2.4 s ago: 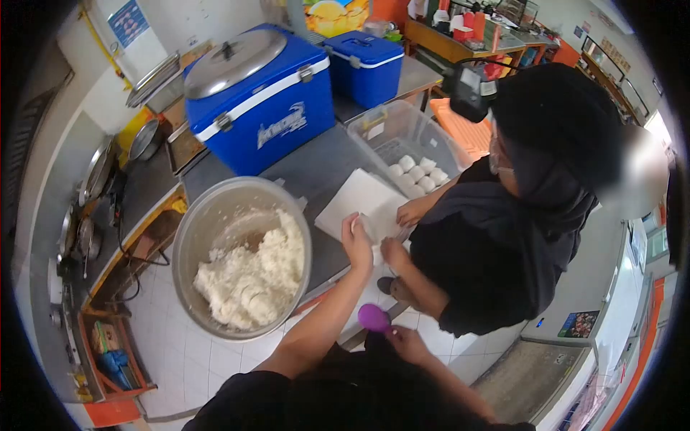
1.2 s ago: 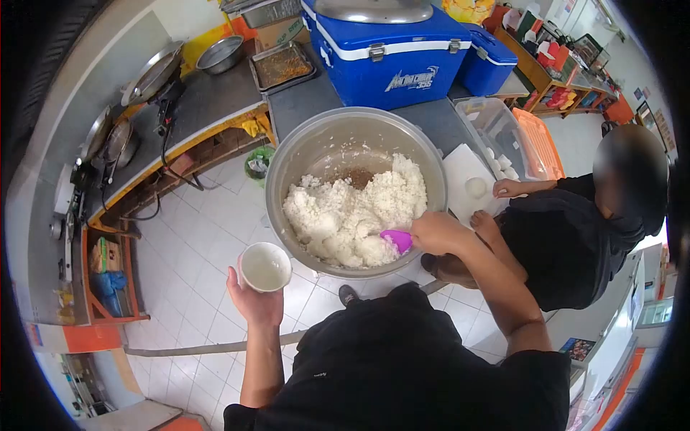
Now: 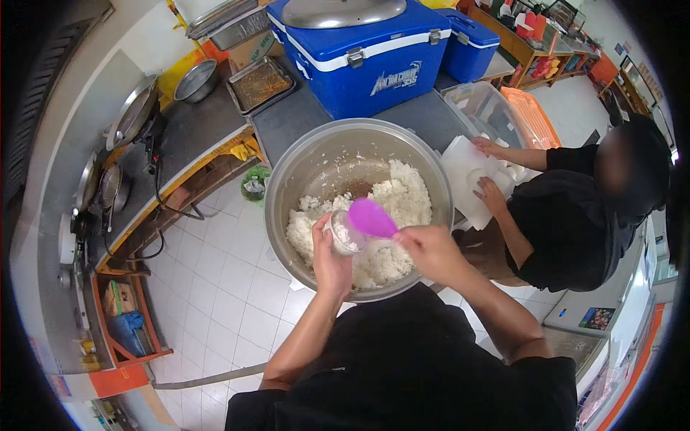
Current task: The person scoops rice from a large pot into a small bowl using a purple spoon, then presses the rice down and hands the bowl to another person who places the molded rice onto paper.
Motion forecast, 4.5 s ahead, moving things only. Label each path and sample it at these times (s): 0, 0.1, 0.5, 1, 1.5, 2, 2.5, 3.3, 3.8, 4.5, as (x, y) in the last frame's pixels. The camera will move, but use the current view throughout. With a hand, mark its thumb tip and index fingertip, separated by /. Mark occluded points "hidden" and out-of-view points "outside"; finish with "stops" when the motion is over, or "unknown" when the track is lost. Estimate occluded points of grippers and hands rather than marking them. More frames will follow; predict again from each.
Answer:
purple rice spoon: (373, 219) (359, 228) (366, 230) (361, 277) (339, 255) (357, 245) (364, 250) (496, 263) (481, 228) (406, 250)
small white bowl: (344, 233) (337, 233) (320, 245) (282, 278) (328, 263) (331, 258) (349, 255) (481, 180) (442, 131) (290, 279)
left hand: (329, 230)/(330, 213) (327, 232)/(326, 215) (292, 244)/(307, 225) (250, 274)/(281, 260) (314, 257)/(315, 243) (311, 260)/(315, 239) (329, 254)/(336, 235) (488, 178)/(481, 171) (443, 120)/(438, 111) (271, 277)/(274, 263)
right hand: (399, 239)/(401, 244) (385, 248)/(386, 248) (390, 236)/(395, 235) (383, 274)/(384, 272) (367, 281)/(358, 257) (382, 269)/(372, 250) (392, 265)/(375, 252) (503, 271)/(501, 271) (498, 244)/(493, 241) (417, 249)/(418, 246)

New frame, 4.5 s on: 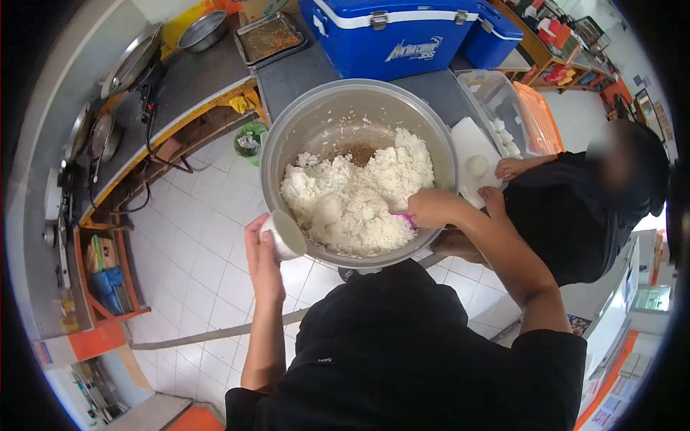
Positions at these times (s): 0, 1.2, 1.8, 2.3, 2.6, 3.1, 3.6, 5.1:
purple rice spoon: (405, 220) (366, 193) (362, 186) (359, 202) (357, 197) (353, 201) (379, 242) (450, 207)
small white bowl: (284, 235) (346, 189) (347, 199) (333, 200) (328, 199) (316, 200) (275, 228) (440, 220)
left hand: (263, 231)/(268, 217) (336, 197)/(331, 173) (360, 201)/(336, 179) (302, 193)/(315, 182) (304, 191)/(314, 178) (289, 192)/(305, 180) (244, 222)/(278, 208) (426, 200)/(434, 196)
right hand: (418, 219)/(418, 217) (384, 222)/(385, 224) (381, 209)/(386, 213) (392, 200)/(391, 217) (389, 207)/(389, 220) (380, 210)/(384, 209) (401, 240)/(401, 238) (468, 230)/(459, 221)

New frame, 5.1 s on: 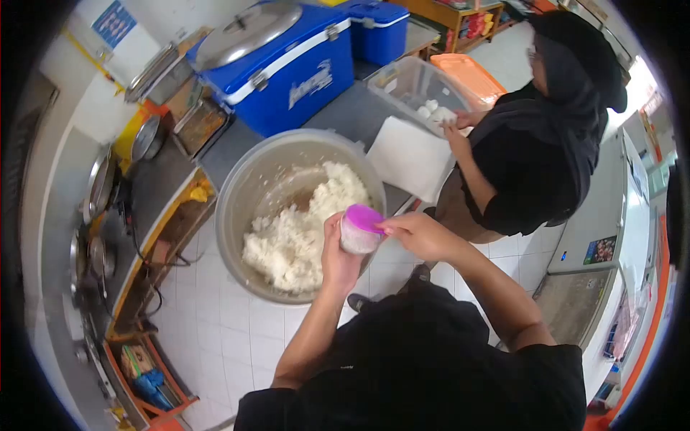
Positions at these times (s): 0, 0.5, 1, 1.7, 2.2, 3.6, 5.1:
purple rice spoon: (365, 219) (473, 238) (442, 204) (332, 252) (331, 241) (305, 223) (316, 188)
small white bowl: (359, 235) (412, 148) (330, 109) (252, 107) (241, 241) (271, 246) (224, 330)
left hand: (336, 224)/(346, 216) (423, 147)/(417, 138) (320, 98)/(318, 94) (206, 109)/(229, 109) (224, 220)/(238, 221) (256, 256)/(251, 242) (205, 337)/(215, 314)
right hand: (391, 231)/(382, 227) (484, 250)/(478, 250) (462, 216)/(458, 198) (340, 253)/(344, 248) (339, 240)/(345, 234) (327, 237)/(337, 241) (323, 180)/(325, 178)

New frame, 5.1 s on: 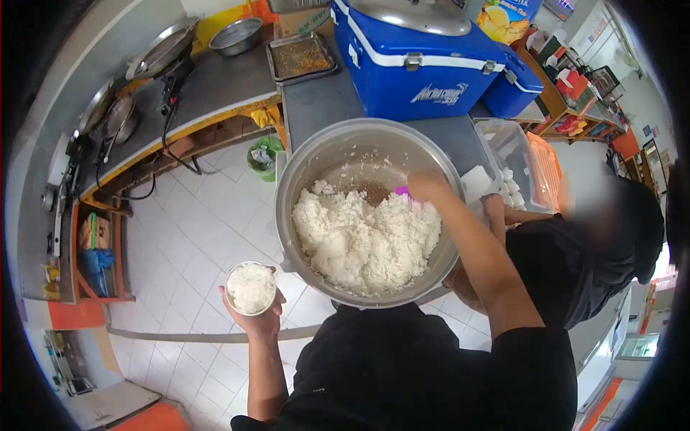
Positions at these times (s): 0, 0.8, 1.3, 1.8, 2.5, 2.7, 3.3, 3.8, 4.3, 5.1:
purple rice spoon: (403, 192) hidden hidden (390, 175) (339, 212) (343, 209) (378, 236) (395, 207) (389, 252) (496, 245)
small white bowl: (251, 289) (264, 287) (248, 308) (249, 318) (255, 313) (254, 317) (262, 305) (283, 302) (314, 312) (465, 263)
left hand: (223, 286)/(251, 267) (233, 282)/(267, 268) (222, 308)/(245, 286) (220, 317)/(246, 298) (225, 312)/(255, 294) (225, 316)/(255, 297) (234, 299)/(267, 286) (254, 295)/(288, 283) (282, 308)/(318, 293) (449, 257)/(469, 240)
right hand: (415, 190)/(415, 188) (426, 202)/(428, 202) (427, 203)/(428, 202) (401, 180)/(405, 183) (361, 220)/(363, 220) (363, 215)/(368, 217) (400, 255)/(399, 251) (412, 217)/(413, 215) (408, 257)/(409, 256) (502, 270)/(498, 267)

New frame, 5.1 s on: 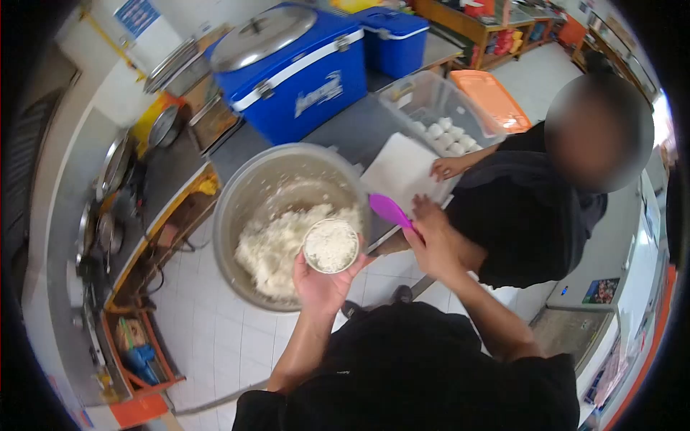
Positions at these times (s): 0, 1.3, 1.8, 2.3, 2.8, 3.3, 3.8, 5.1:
purple rice spoon: (389, 210) (328, 256) (311, 275) (297, 258) (282, 221) (256, 254) (260, 246) (237, 257)
small white bowl: (331, 247) (225, 264) (222, 306) (244, 291) (261, 262) (256, 262) (249, 263) (237, 277)
left hand: (303, 249)/(330, 224) (197, 256)/(220, 245) (203, 304)/(212, 293) (238, 288)/(240, 278) (241, 262)/(260, 246) (240, 255)/(248, 243) (233, 263)/(238, 246) (218, 280)/(233, 258)
right hand: (407, 232)/(408, 230) (351, 255)/(355, 254) (317, 275)/(324, 272) (306, 261)/(313, 259) (302, 231)/(309, 237) (273, 271)/(286, 273) (279, 251)/(289, 257) (258, 273)/(262, 261)

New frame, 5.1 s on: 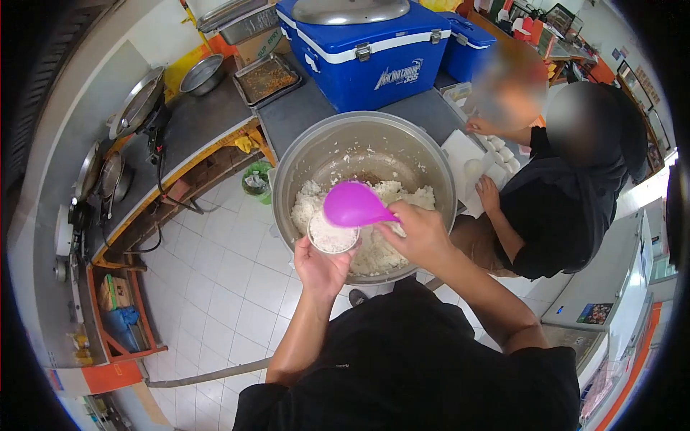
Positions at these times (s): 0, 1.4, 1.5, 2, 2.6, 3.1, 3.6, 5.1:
purple rice spoon: (355, 205) (515, 308) (512, 327) (500, 379) (518, 337) (516, 336) (527, 314) (381, 221)
small white bowl: (333, 232) (504, 311) (480, 307) (517, 307) (477, 270) (463, 230) (463, 223) (302, 288)
left hand: (307, 233)/(329, 209) (507, 307)/(507, 288) (481, 306)/(482, 290) (516, 293)/(528, 294) (467, 267)/(484, 264) (455, 227)/(470, 220) (450, 215)/(463, 211) (291, 288)/(280, 281)
right hand: (381, 226)/(390, 213) (518, 319)/(514, 323) (513, 333)/(509, 342) (492, 385)/(490, 388) (516, 345)/(508, 353) (514, 342)/(508, 351) (528, 322)/(520, 330) (409, 229)/(406, 222)

